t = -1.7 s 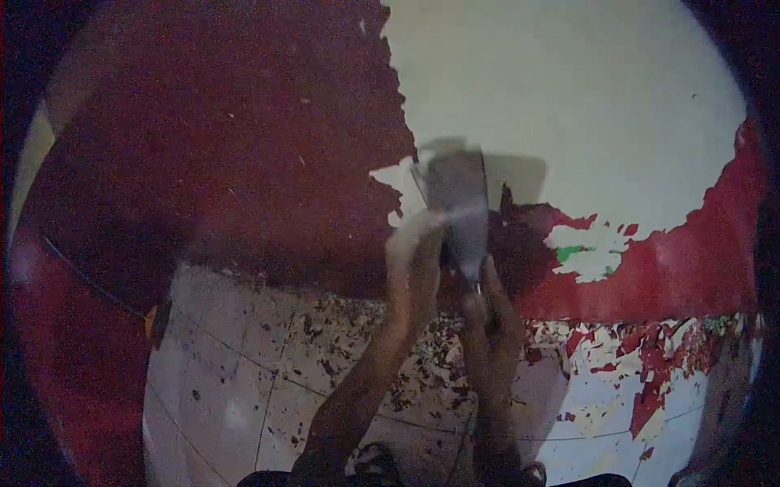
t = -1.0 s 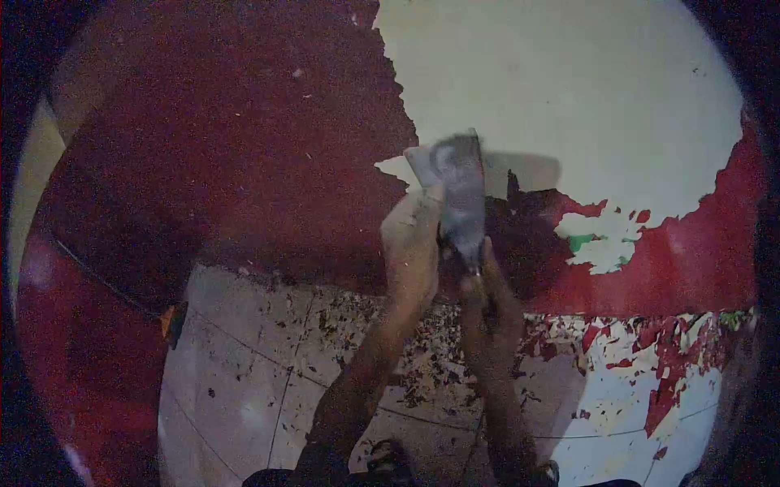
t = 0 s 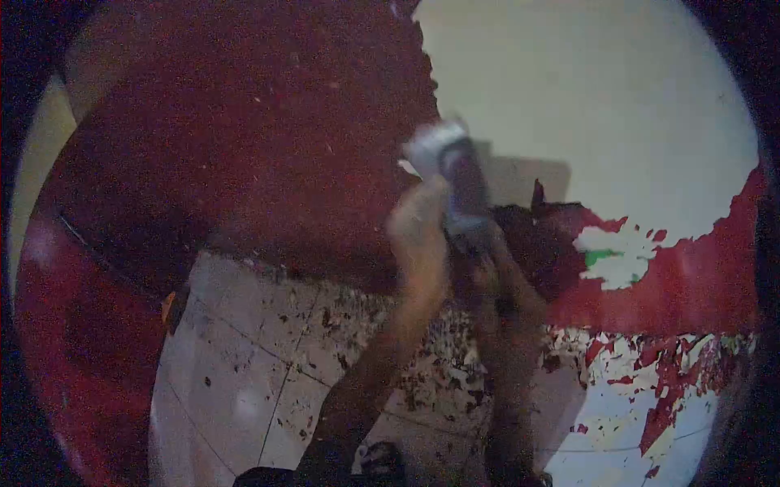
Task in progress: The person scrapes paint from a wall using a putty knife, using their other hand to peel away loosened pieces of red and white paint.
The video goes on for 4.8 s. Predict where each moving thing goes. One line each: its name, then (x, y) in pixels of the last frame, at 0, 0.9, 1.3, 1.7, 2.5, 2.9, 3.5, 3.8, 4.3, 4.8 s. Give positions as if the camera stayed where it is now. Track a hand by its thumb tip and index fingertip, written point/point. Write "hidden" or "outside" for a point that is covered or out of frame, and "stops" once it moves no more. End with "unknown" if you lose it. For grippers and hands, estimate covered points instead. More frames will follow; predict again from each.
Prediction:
metal putty knife: (467, 205) (483, 228) (449, 208) (501, 252) (485, 227) (459, 215) (484, 229) (512, 235) (486, 229) (485, 225)
left hand: (432, 197)/(450, 204) (424, 195)/(446, 193) (429, 190)/(443, 202) (468, 229)/(483, 240) (437, 210)/(460, 213) (429, 209)/(452, 216) (437, 219)/(452, 217) (472, 223)/(487, 223) (462, 230)/(486, 234) (456, 216)/(476, 221)
right hand: (494, 285)/(505, 248) (485, 281)/(495, 245) (476, 278)/(488, 236) (510, 311)/(519, 278) (498, 288)/(503, 249) (489, 289)/(495, 250) (488, 294)/(488, 259) (525, 294)/(529, 253) (516, 298)/(517, 258) (508, 302)/(512, 253)

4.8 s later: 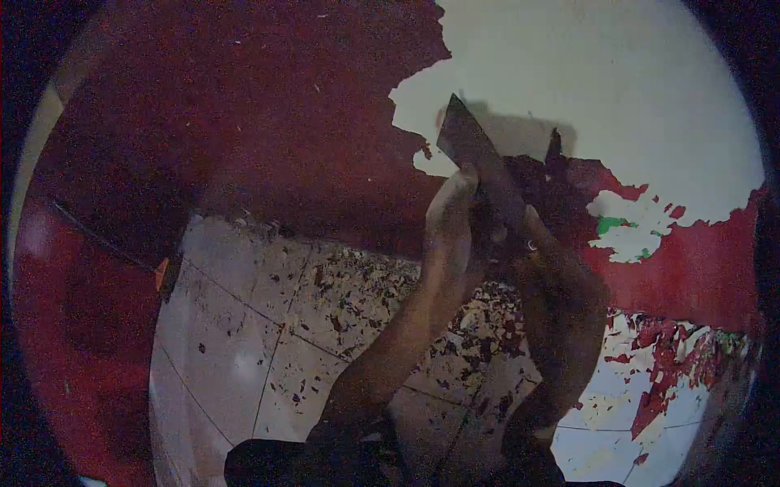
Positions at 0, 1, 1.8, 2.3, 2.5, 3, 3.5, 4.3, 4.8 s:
left hand: (460, 166)/(482, 173) (456, 169)/(486, 168) (449, 158)/(481, 162) (442, 158)/(467, 169) (436, 160)/(462, 169) (444, 163)/(473, 171) (443, 160)/(469, 174) (423, 156)/(451, 167) (437, 157)/(465, 173)
right hand: (519, 266)/(525, 210) (517, 251)/(527, 191) (546, 238)/(554, 182) (535, 238)/(567, 188) (525, 239)/(556, 187) (543, 247)/(560, 199) (545, 256)/(564, 208) (514, 246)/(534, 192) (542, 262)/(570, 208)

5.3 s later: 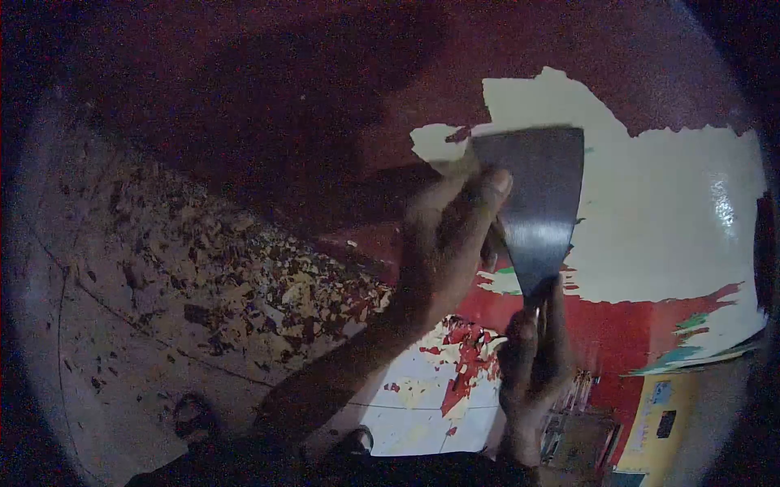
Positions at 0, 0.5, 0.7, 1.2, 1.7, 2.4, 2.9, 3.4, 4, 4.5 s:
metal putty knife: (536, 235) (538, 234) (535, 225) (518, 199) (503, 208) (528, 232) (533, 228) (512, 221) (521, 231) (506, 225)
left hand: (498, 167)/(504, 197) (494, 165)/(497, 197) (492, 162)/(500, 194) (476, 141)/(485, 182) (463, 148)/(472, 188) (488, 167)/(494, 192) (495, 163)/(494, 199) (477, 162)/(483, 193) (483, 158)/(482, 196) (465, 156)/(470, 187)
right hand: (529, 319)/(553, 274) (530, 315)/(557, 271) (530, 318)/(558, 273) (513, 301)/(539, 252) (517, 313)/(544, 266) (522, 321)/(547, 273) (522, 314)/(551, 267) (512, 307)/(539, 259) (516, 311)/(545, 264) (510, 307)/(536, 255)

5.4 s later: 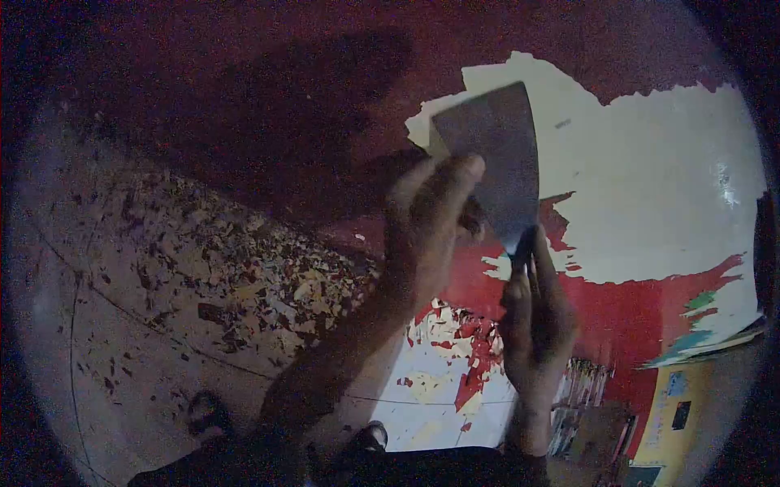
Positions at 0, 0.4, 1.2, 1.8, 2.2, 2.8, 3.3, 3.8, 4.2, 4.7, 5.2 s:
metal putty knife: (507, 203) (499, 194) (511, 212) (507, 216) (481, 191) (406, 362) (430, 381) (451, 362) (659, 256) (536, 245) (524, 207)
left hand: (470, 159)/(476, 187) (467, 157)/(473, 181) (464, 160)/(466, 186) (448, 167)/(453, 172) (430, 159)/(437, 164) (484, 149)/(463, 75) (526, 257)/(553, 221) (469, 291)/(485, 280) (597, 324)/(631, 316) (498, 251)/(553, 229) (502, 218)/(537, 193)
right hand: (514, 281)/(537, 230) (514, 278)/(533, 226) (515, 280)/(526, 231) (513, 277)/(518, 230) (489, 266)/(492, 209) (425, 365)/(406, 350) (444, 385)/(426, 372) (466, 376)/(457, 360) (644, 333)/(638, 290) (491, 308)/(491, 259) (480, 270)/(497, 236)

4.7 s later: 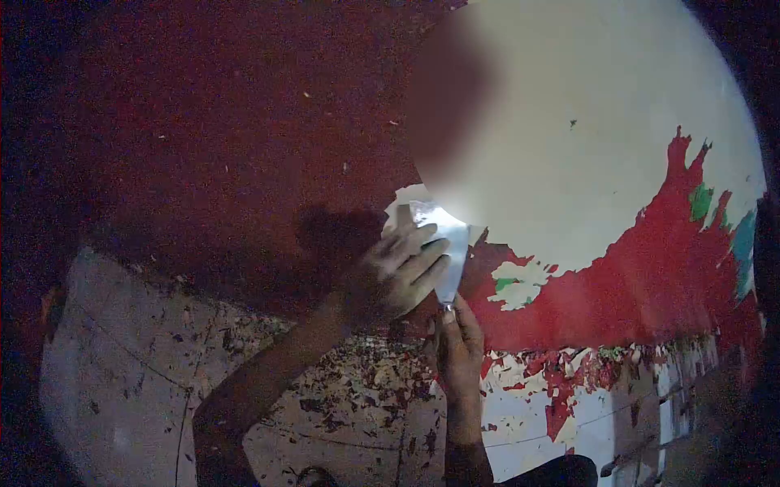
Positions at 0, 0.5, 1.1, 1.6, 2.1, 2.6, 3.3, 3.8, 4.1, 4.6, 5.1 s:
metal putty knife: (450, 270) (453, 254) (452, 257) (450, 253) (451, 249) (452, 218) (449, 251) (448, 242) (447, 258) (446, 262) (446, 237)
left hand: (423, 282)/(440, 259) (435, 267)/(444, 244) (435, 274)/(446, 250) (436, 258)/(445, 239) (439, 248)/(447, 232) (437, 238)/(445, 219) (437, 252)/(443, 231) (438, 249)/(445, 233) (437, 262)/(444, 248) (438, 261)/(443, 247) (436, 242)/(441, 226)
right hand: (444, 312)/(443, 289) (447, 299)/(459, 277) (449, 306)/(468, 283) (445, 293)/(462, 269) (450, 288)/(465, 265) (450, 273)/(464, 251) (452, 296)/(466, 271) (451, 291)/(468, 265) (453, 303)/(466, 276) (449, 298)/(465, 274) (452, 285)/(467, 258)

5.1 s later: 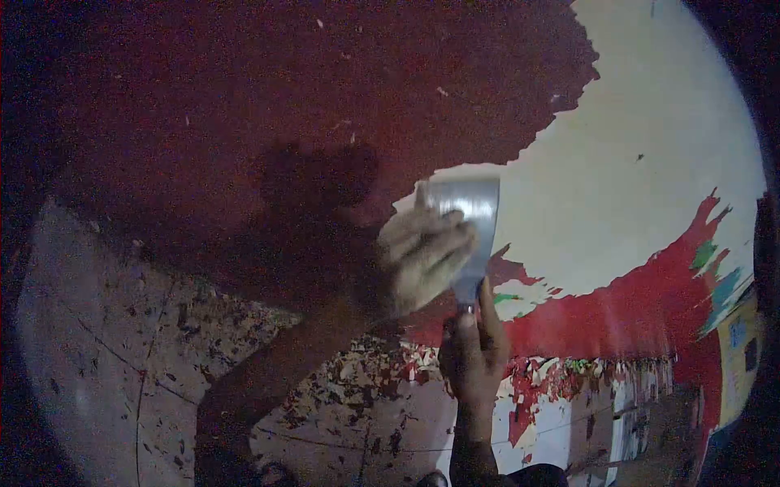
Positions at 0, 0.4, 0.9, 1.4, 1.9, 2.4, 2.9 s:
metal putty knife: (468, 253) (465, 252) (460, 265) (461, 248) (440, 302) (448, 279) (445, 253)
left hand: (456, 259)/(468, 242) (454, 264)/(467, 244) (442, 262)/(463, 240) (443, 255)/(461, 236) (430, 303)/(445, 284) (432, 278)/(447, 259) (426, 261)/(445, 239)
right hand: (466, 313)/(483, 278) (467, 313)/(483, 279) (458, 311)/(476, 277) (458, 307)/(471, 274) (437, 342)/(454, 312) (448, 320)/(460, 289) (443, 306)/(453, 274)

